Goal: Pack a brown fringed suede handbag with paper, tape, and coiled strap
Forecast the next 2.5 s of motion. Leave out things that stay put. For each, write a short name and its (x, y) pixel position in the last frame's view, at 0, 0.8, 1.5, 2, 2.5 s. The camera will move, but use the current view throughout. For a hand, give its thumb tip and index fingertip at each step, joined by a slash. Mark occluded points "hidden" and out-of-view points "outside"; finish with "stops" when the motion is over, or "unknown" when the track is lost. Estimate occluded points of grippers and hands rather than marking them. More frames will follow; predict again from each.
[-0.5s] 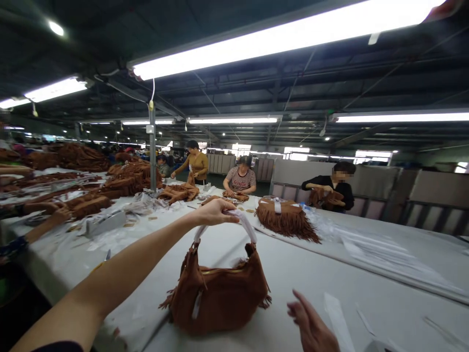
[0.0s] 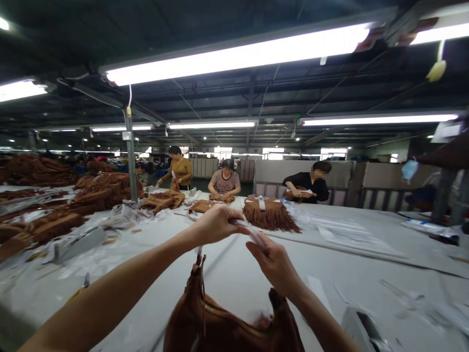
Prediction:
brown fringed suede handbag: (227, 328) (229, 319) (241, 307) stops
left hand: (251, 231)/(244, 230) (193, 281)/(200, 264) (203, 279)/(197, 278) (214, 307)/(207, 294) (210, 265)/(205, 271)
right hand: (250, 244)/(248, 234) (279, 269)/(277, 278) (307, 315)/(306, 323) (277, 318)/(286, 322) (278, 289)/(278, 302)

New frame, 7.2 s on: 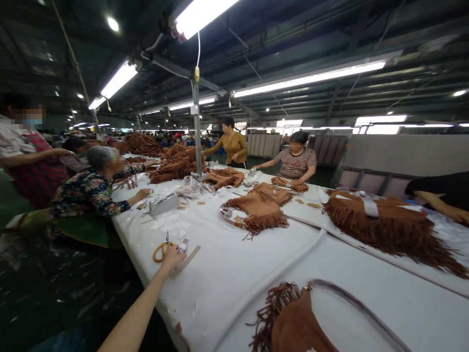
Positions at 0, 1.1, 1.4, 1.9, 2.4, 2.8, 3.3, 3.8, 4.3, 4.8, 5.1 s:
brown fringed suede handbag: (304, 332) (304, 332) (304, 332) (304, 332) (304, 332) (315, 325) (313, 314) (316, 312) (331, 341) outside outside
coiled strap in plastic wrap: (180, 250) (308, 326) outside outside outside outside outside outside outside outside outside
brown paper strip: (188, 260) (188, 260) (196, 261) (207, 263) (217, 264) (319, 270) (320, 275) (316, 272) (327, 282) (321, 283) (322, 279)
left hand: (186, 254)/(186, 252) (272, 338)/(277, 331) unknown

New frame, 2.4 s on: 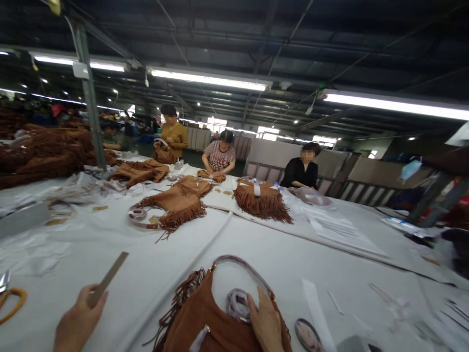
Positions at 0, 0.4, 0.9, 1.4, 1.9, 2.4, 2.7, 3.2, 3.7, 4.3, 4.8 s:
brown fringed suede handbag: (213, 328) (206, 292) (208, 284) (209, 281) (216, 301) (223, 324) (220, 316) (221, 308) (226, 304) (226, 301) (231, 306)
coiled strap in plastic wrap: (239, 304) (240, 303) (240, 303) (240, 303) (240, 303) (240, 303) (239, 309) (231, 274) stops
brown paper strip: (108, 279) (217, 243) (220, 246) (217, 245) (223, 250) (219, 252) (219, 249) (239, 245) (241, 246) (248, 259) (274, 286)
left hand: (103, 290)/(99, 288) (212, 254)/(212, 247) (214, 258)/(214, 262) (211, 260)/(212, 263) (216, 260)/(215, 261) (209, 263)/(210, 268) (211, 260)/(210, 265) (229, 254)/(228, 262) (228, 253)/(232, 253) (240, 267)/(246, 268) (237, 266)/(240, 262)
right hand: (253, 294)/(258, 286) (257, 273)/(260, 266) (238, 255)/(236, 262) (231, 248)/(230, 255) (254, 266)/(254, 268) (265, 286)/(264, 283) (248, 301)/(253, 306) (239, 264)/(238, 267) (252, 252)/(251, 247) (243, 272)/(244, 281) (274, 285)/(270, 294)

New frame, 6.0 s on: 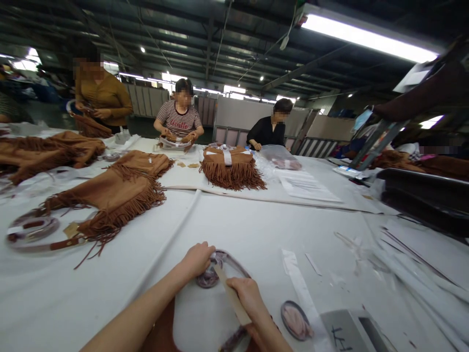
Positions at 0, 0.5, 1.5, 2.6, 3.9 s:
brown fringed suede handbag: (165, 340) (164, 334) (165, 336) (165, 326) (169, 306)
brown paper strip: (232, 293) (225, 287) (215, 276) (213, 267) (215, 243)
left hand: (206, 257)/(212, 255) (207, 253)/(212, 253) (212, 254)/(214, 248) (211, 259)/(213, 253) (213, 236)/(214, 237)

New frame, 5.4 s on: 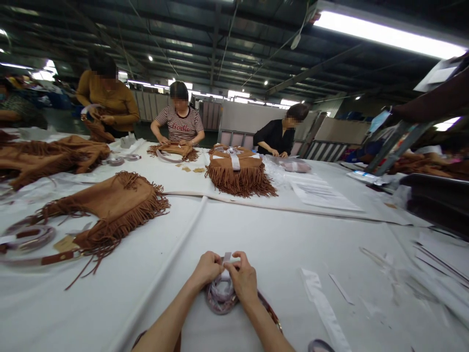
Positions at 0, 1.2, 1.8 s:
brown fringed suede handbag: (172, 344) (146, 341) (150, 343)
left hand: (220, 270)/(219, 271) (224, 258)/(226, 264) (224, 253)/(226, 261)
right hand: (229, 262)/(230, 258) (229, 280)/(225, 277) (232, 281)/(225, 275)

